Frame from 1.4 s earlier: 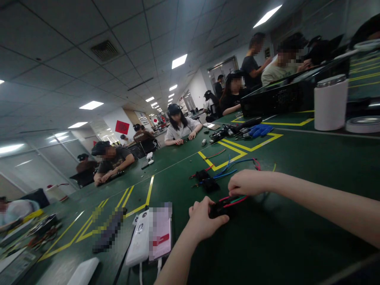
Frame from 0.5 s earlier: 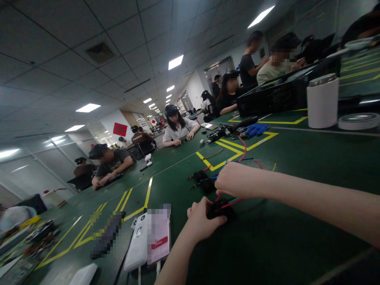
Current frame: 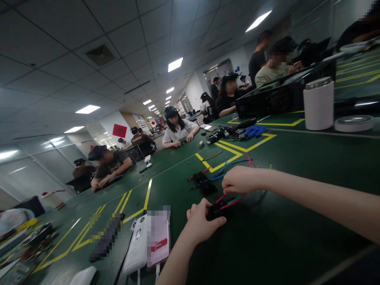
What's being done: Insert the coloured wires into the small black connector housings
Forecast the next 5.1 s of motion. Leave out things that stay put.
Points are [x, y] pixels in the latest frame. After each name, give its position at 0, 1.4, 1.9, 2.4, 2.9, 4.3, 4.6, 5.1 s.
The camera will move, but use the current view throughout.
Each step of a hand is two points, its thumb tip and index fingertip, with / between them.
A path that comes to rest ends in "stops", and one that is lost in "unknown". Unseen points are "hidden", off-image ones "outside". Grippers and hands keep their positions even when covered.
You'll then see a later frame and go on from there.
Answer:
red wire: [248, 164] [245, 157] [251, 165] [247, 177] [245, 174] [248, 175] [248, 177] [242, 184]
red wire: [240, 199] [240, 199] [240, 199] [240, 199] [240, 199] [240, 199] [240, 199] [255, 177]
right hand: [226, 193]/[230, 195] [220, 192]/[225, 191] [228, 193]/[233, 196] [215, 202]/[216, 205] [214, 202]/[217, 204] [212, 196]/[213, 199] [208, 191]/[205, 194] [233, 202]/[232, 203]

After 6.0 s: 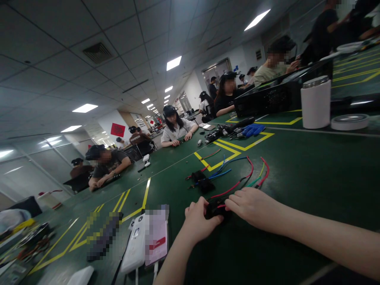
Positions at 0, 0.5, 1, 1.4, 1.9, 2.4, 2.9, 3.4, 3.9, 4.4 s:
right hand: [231, 206]/[232, 210] [236, 211]/[234, 214] [233, 208]/[233, 211] [233, 204]/[229, 208] [232, 203]/[230, 208] [232, 202]/[230, 207] [231, 201]/[229, 206] [231, 201]/[230, 206] [231, 201]/[230, 206] [233, 204]/[230, 206]

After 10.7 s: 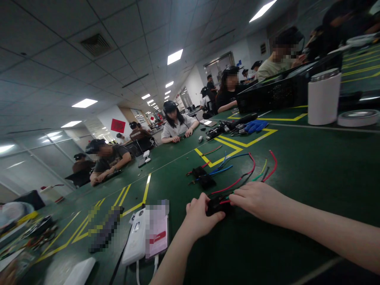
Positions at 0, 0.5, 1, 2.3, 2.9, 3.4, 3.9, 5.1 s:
right hand: [233, 201]/[235, 204] [234, 198]/[235, 202] [233, 197]/[233, 200] [234, 198]/[233, 202] [232, 200]/[234, 204] [231, 201]/[234, 204] [233, 204]/[235, 206] [229, 185]/[231, 188]

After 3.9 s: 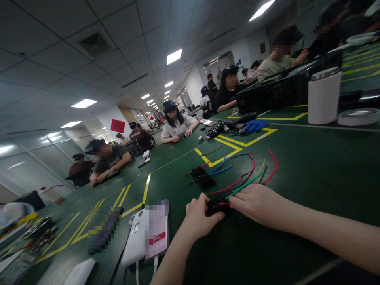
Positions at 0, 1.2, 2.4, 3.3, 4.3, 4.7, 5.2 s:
red wire: [267, 180] [271, 175] [276, 187] stops
green wire with yellowish tip: [248, 184] [248, 184] [273, 185] [272, 189] stops
left hand: [222, 215]/[210, 208] [222, 217]/[209, 208] [226, 215]/[216, 203] stops
right hand: [233, 204]/[235, 207] [229, 186]/[231, 188] [237, 204]/[237, 205] [237, 198]/[234, 203] [241, 201]/[236, 206] [236, 199]/[234, 204] [238, 201]/[238, 206]

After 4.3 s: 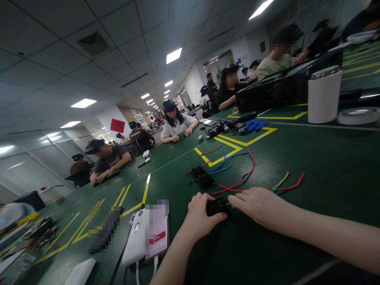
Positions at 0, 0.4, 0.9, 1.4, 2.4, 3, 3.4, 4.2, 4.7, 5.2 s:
right hand: [240, 201]/[236, 205] [236, 199]/[234, 203] [238, 201]/[238, 205] [235, 203]/[239, 206] [230, 199]/[237, 202] [231, 202]/[237, 203] [234, 204]/[240, 207] [232, 203]/[240, 206] [233, 201]/[240, 207] [234, 198]/[237, 202]

